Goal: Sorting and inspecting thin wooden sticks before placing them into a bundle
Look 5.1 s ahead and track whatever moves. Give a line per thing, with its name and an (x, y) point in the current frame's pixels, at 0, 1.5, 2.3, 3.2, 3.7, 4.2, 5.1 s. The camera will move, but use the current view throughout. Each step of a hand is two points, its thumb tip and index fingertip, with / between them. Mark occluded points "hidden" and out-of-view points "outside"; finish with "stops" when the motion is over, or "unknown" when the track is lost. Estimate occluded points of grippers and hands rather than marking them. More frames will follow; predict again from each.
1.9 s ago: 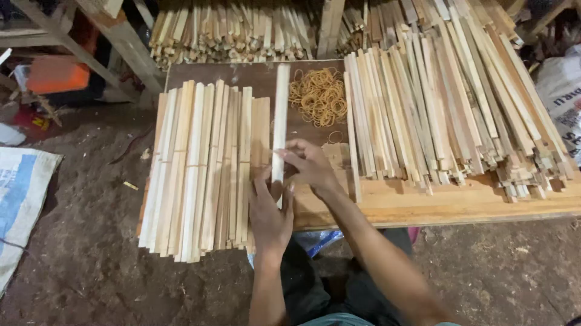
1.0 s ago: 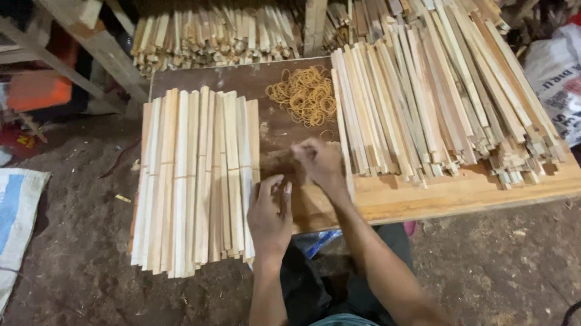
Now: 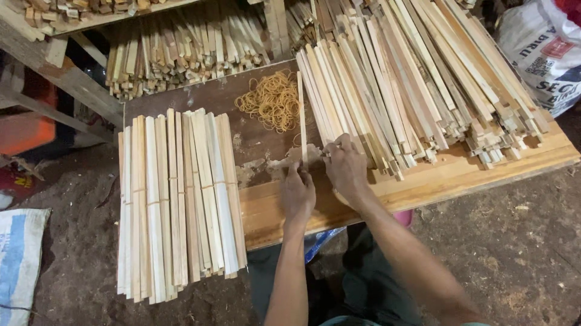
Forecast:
pair of pinkish wooden sticks: (305, 129) (294, 102) (281, 103) (230, 124) (247, 141) (267, 145) (263, 155)
tan rubber band: (299, 139) (299, 139) (299, 139) (299, 139) (300, 139) (291, 162) (300, 178)
left hand: (305, 178)/(300, 164) (298, 160)/(296, 151) (313, 166)/(307, 157) (256, 147)/(266, 141) (266, 162)/(272, 161) (286, 164)/(289, 168) (288, 177)/(293, 181)
right hand: (327, 158)/(326, 156) (327, 164)/(324, 149) (319, 169)/(313, 160) (284, 193)/(281, 185) (300, 142)/(303, 142) (292, 162)/(294, 170) (314, 177)/(314, 190)

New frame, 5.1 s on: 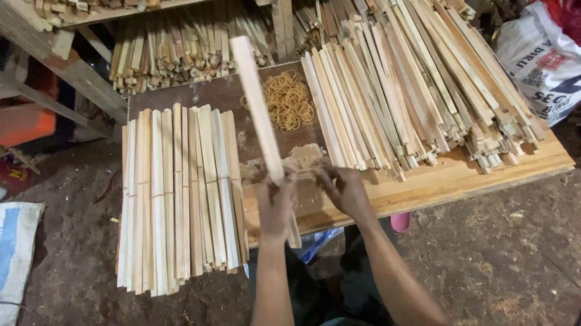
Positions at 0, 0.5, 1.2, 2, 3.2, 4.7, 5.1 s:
pair of pinkish wooden sticks: (270, 149) (293, 158) (319, 164) (312, 151) (251, 165) (227, 181) (227, 181)
pair of white and pink wooden sticks: hidden hidden hidden (321, 114) (321, 114) (326, 106) (330, 104)
tan rubber band: (305, 174) (311, 176) (359, 90) (323, 107) (236, 168) hidden hidden
left hand: (293, 172)/(298, 176) (309, 183)/(308, 193) (312, 195)/(309, 195) (312, 188)/(308, 190) (243, 197)/(233, 185) (342, 144)/(331, 135) (336, 146)/(331, 139)
right hand: (318, 173)/(318, 186) (336, 166)/(339, 182) (353, 99)/(353, 84) (326, 113)/(331, 119) (242, 168)/(241, 167) (336, 145)/(335, 137) (329, 150)/(332, 148)

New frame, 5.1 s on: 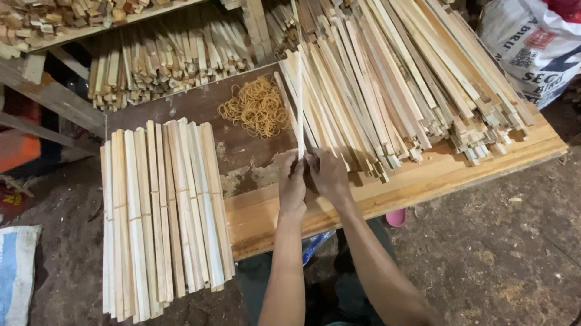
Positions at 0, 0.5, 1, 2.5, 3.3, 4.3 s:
pair of white and pink wooden sticks: (300, 113) (288, 120) (267, 121) (224, 144) (239, 176) (248, 175)
left hand: (307, 158)/(303, 149) (297, 167)/(290, 160) (268, 181)/(279, 178) (243, 166)/(254, 158) (238, 171)/(249, 168) (251, 170)/(259, 166)
right hand: (305, 159)/(309, 156) (312, 158)/(311, 157) (306, 165)/(300, 161) (275, 201)/(269, 191) (282, 119)/(282, 119) (281, 118)/(281, 115)

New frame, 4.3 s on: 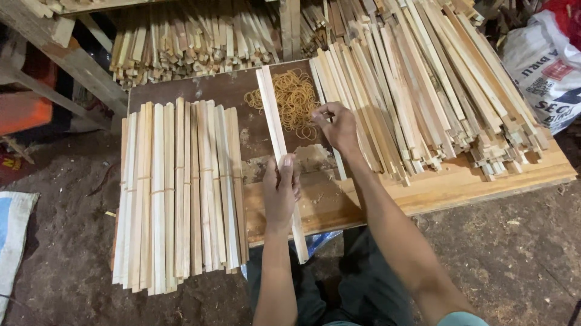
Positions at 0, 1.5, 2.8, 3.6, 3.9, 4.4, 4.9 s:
pair of white and pink wooden sticks: (282, 165) (301, 172) (322, 173) (315, 148) (318, 134) (304, 143) (248, 169)
tan rubber band: (313, 118) (324, 124) (333, 108) (316, 130) (319, 125) (303, 152) (254, 167)
left hand: (289, 161)/(296, 158) (305, 179)/(310, 181) (322, 189)/(321, 186) (323, 181)/(319, 174) (315, 190)/(321, 180) (304, 185)/(311, 169) (266, 203)/(258, 187)
right hand: (315, 115)/(315, 112) (346, 135)/(345, 138) (338, 103)/(342, 100) (327, 128)/(325, 136) (324, 133)/(325, 139) (321, 135)/(316, 115) (255, 163)/(256, 152)

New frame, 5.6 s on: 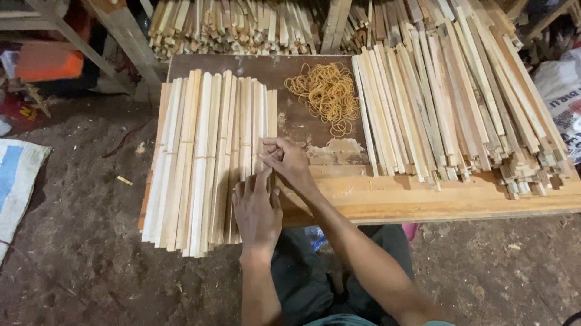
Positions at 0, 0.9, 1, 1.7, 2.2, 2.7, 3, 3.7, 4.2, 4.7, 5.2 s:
pair of white and pink wooden sticks: (261, 161) (281, 158) stops
pair of cream and yellow wooden sticks: hidden (388, 106) (388, 106) (387, 110) (395, 108) (403, 106) (391, 99) (381, 104) (398, 123) (459, 129) (467, 133)
left hand: (275, 192)/(273, 171) (383, 174)/(383, 138) (391, 164)/(386, 136) (383, 165)/(375, 148) (390, 171)/(382, 150) (391, 174)/(380, 153) (390, 167)/(381, 161) (377, 157)/(366, 150) (378, 161)/(372, 152) (391, 180)/(391, 176) (401, 196)/(406, 192)
right hand: (262, 159)/(263, 142) (395, 162)/(397, 145) (392, 166)/(394, 147) (386, 167)/(389, 152) (395, 167)/(398, 152) (402, 170)/(404, 155) (391, 175)/(388, 162) (412, 169)/(399, 164) (475, 160)/(460, 147) (487, 123)/(490, 103) (524, 91)/(522, 83)

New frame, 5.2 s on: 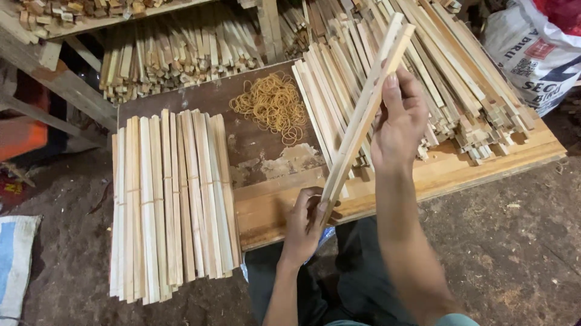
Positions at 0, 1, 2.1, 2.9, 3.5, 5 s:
pair of cream and yellow wooden sticks: (360, 127) (339, 139) (265, 168) (245, 161) (287, 168) (279, 154)
tan rubber band: hidden hidden (294, 131) (288, 189) (303, 176) (282, 171)
left hand: (324, 200)/(333, 193) (334, 213)/(335, 200) (275, 186)/(282, 178) (265, 177)/(280, 196) (301, 192)/(309, 210) (290, 178)/(285, 175)
right hand: (393, 77)/(390, 70) (345, 78)/(356, 59) (292, 140)/(295, 137) (308, 194)/(314, 209) (324, 168)/(303, 168) (294, 181)/(288, 180)

